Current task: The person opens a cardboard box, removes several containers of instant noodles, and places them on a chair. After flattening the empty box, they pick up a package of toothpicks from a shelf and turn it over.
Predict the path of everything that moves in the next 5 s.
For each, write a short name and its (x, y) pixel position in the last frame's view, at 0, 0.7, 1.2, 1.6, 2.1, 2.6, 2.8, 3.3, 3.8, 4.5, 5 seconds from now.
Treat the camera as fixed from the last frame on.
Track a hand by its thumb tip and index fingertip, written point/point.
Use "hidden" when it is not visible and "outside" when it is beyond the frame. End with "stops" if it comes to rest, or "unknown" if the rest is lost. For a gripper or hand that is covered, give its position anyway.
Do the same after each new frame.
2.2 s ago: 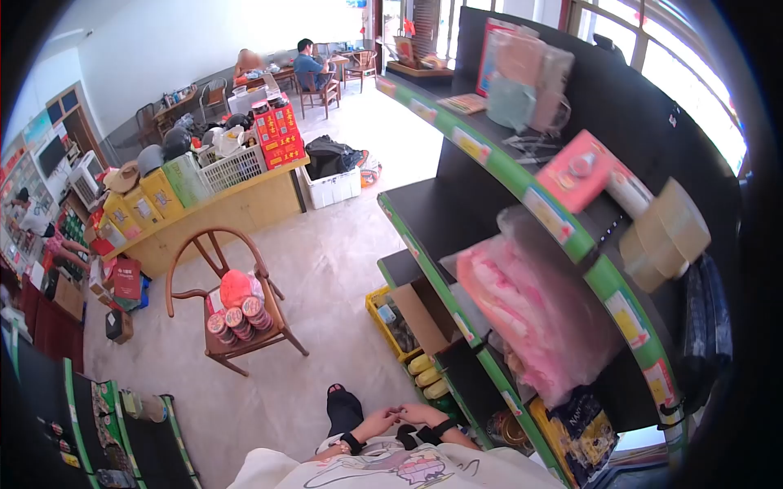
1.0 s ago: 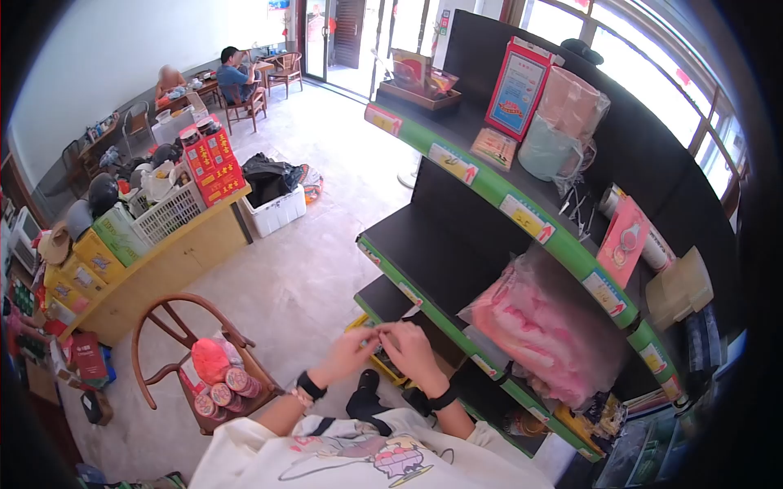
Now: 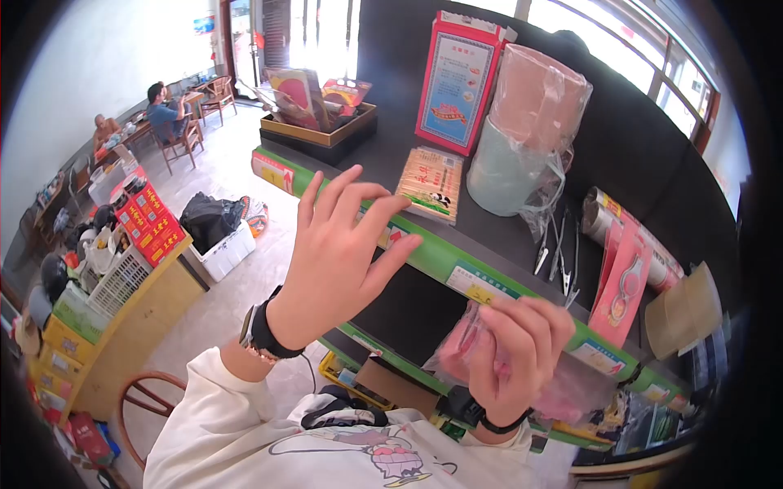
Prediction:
toothpick packet with panda label: (431, 183) (428, 171) (391, 174) (410, 254) (432, 355) (430, 400) (456, 421) (495, 471) outside outside outside
left hand: (400, 239)/(400, 201) (418, 212)/(411, 169) (364, 254)/(378, 180) (321, 301)/(348, 248) (347, 345)/(377, 330) (384, 386)/(400, 380) (408, 415)/(419, 411) (463, 480)/(470, 477) outside outside outside
right hand: (485, 333)/(486, 312) (443, 216)/(447, 199) (393, 247)/(419, 204) (373, 304)/(388, 289) (374, 360)/(386, 349) (388, 398)/(399, 384) (410, 429)/(416, 418) outside/(472, 486) outside outside outside

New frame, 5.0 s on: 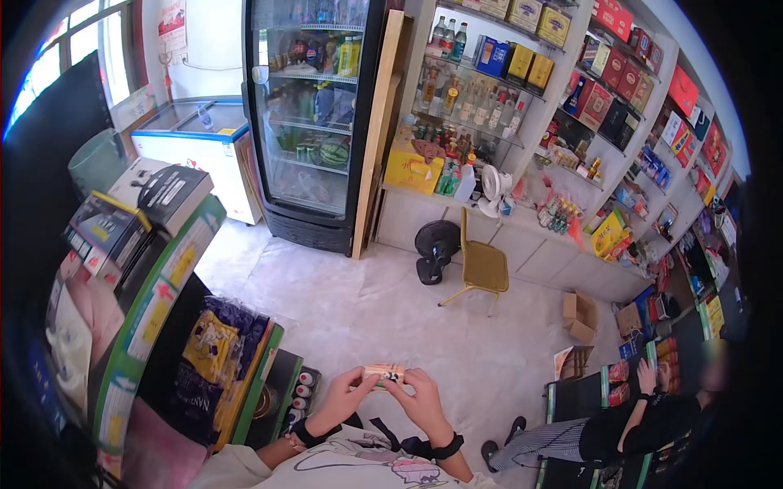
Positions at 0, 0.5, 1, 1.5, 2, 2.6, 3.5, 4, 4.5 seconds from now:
toothpick packet with panda label: (387, 373) (382, 346) (417, 248) (448, 196) (433, 168) (412, 133) (404, 144) stops
left hand: (376, 379)/(376, 381) (372, 346)/(374, 343) (403, 258)/(402, 255) (435, 219)/(430, 223) (425, 183)/(421, 189) (404, 147)/(403, 152) (398, 151)/(399, 155) (395, 156)/(397, 162) (385, 220)/(385, 227)
right hand: (385, 385)/(392, 379) (387, 342)/(388, 331) (418, 252)/(416, 244) (444, 213)/(445, 208) (429, 181)/(432, 178) (410, 141)/(415, 141) (411, 146)/(415, 147) (411, 150)/(417, 147) (401, 169)/(399, 164)

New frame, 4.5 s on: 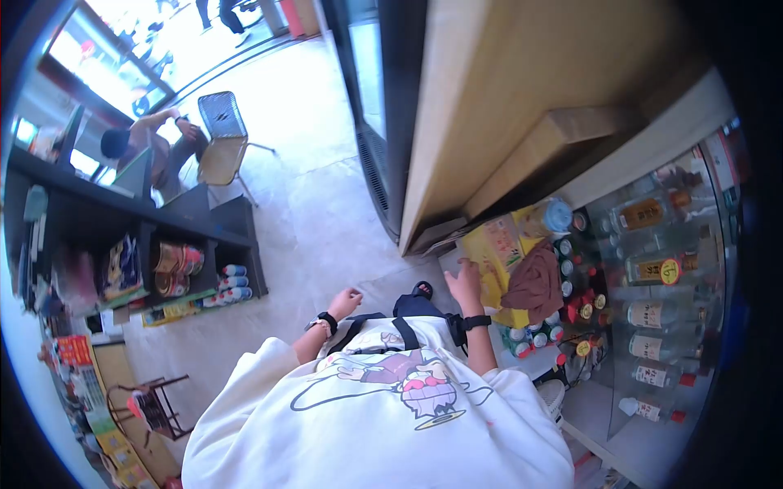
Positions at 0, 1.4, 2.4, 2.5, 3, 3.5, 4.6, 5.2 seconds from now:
left hand: (361, 295)/(359, 296) (297, 403)/(303, 402) (156, 364)/(158, 359) (153, 365)/(156, 360) (136, 386)/(137, 382) (125, 387)/(127, 384) (52, 340)/(54, 329) (25, 330)/(28, 315)
right hand: (452, 269)/(465, 258) (243, 346)/(244, 335) (154, 362)/(157, 359) (154, 358)/(156, 354) (122, 378)/(123, 375) (120, 370)/(121, 368) (51, 324)/(55, 322) (25, 318)/(29, 306)

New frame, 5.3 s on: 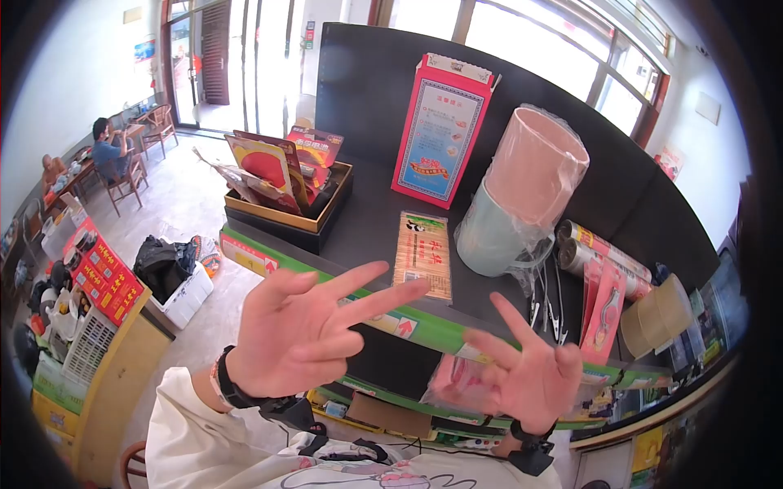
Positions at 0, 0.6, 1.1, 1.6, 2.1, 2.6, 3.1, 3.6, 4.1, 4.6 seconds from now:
toothpick packet with panda label: (423, 256) (423, 256) (423, 256) (429, 240) (437, 236) (441, 234) (426, 296) (424, 297) (422, 355) (398, 398)
left hand: (309, 266)/(393, 265) (395, 275)/(425, 279) (379, 276)/(415, 273) (379, 267)/(412, 258) (396, 270)/(421, 260) (399, 295)/(419, 252) (357, 407)/(406, 333) (374, 325)/(385, 384) (375, 401)/(368, 422) (369, 428)/(362, 439)
right hand: (564, 339)/(501, 297) (500, 304)/(455, 274) (501, 315)/(451, 288) (503, 309)/(442, 279) (466, 287)/(415, 269) (455, 327)/(433, 270) (431, 432)/(420, 346) (457, 331)/(398, 354) (404, 409)/(390, 411) (389, 438)/(381, 431)

